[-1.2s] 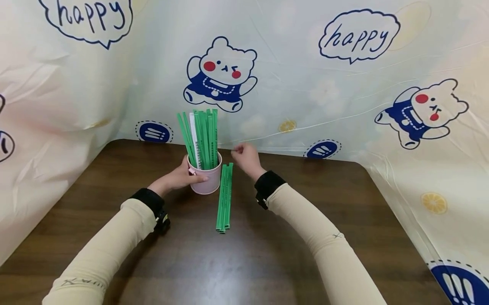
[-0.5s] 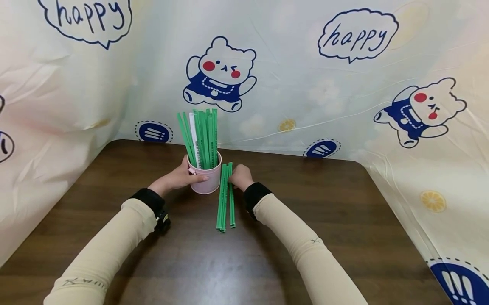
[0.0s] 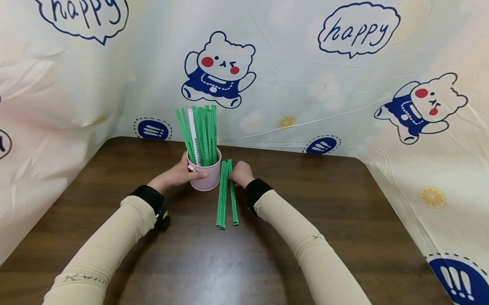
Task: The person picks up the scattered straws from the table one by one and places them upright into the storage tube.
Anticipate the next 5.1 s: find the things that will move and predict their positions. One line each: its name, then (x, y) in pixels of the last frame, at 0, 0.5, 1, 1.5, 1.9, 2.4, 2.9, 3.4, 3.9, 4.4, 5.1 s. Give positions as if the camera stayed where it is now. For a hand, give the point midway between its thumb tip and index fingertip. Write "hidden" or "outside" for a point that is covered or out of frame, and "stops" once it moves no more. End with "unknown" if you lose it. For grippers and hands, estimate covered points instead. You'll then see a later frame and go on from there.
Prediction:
green wrapped straw: (232, 192) (246, 170) (258, 105) (238, 80) (218, 107) (207, 142) hidden hidden hidden hidden hidden
green wrapped straw: (224, 196) (224, 196) (224, 196) (224, 196) (224, 196) (224, 196) (224, 196) (224, 196) (231, 199) (251, 194) (261, 109)
right hand: (226, 177) (237, 151) (251, 93) (234, 68) (212, 95) (201, 130) (212, 140) (222, 177) (220, 183) (236, 179) (251, 103)

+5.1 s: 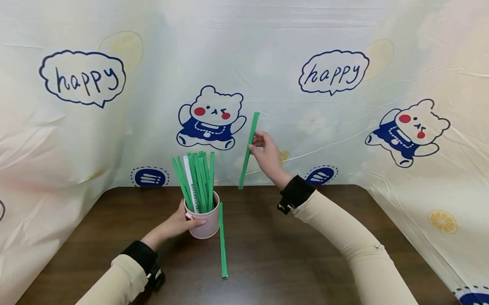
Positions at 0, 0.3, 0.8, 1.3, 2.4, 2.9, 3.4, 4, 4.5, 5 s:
green wrapped straw: (249, 150) (227, 151) (212, 182) (212, 187) hidden hidden hidden hidden hidden hidden
green wrapped straw: (223, 241) (223, 241) (223, 241) (223, 241) (226, 240) (235, 238) (247, 229) (249, 157) (209, 143) (197, 178)
right hand: (243, 140) (223, 139) (206, 174) (204, 185) (221, 218) (221, 218) (233, 206) (243, 137) (202, 128) (188, 166)

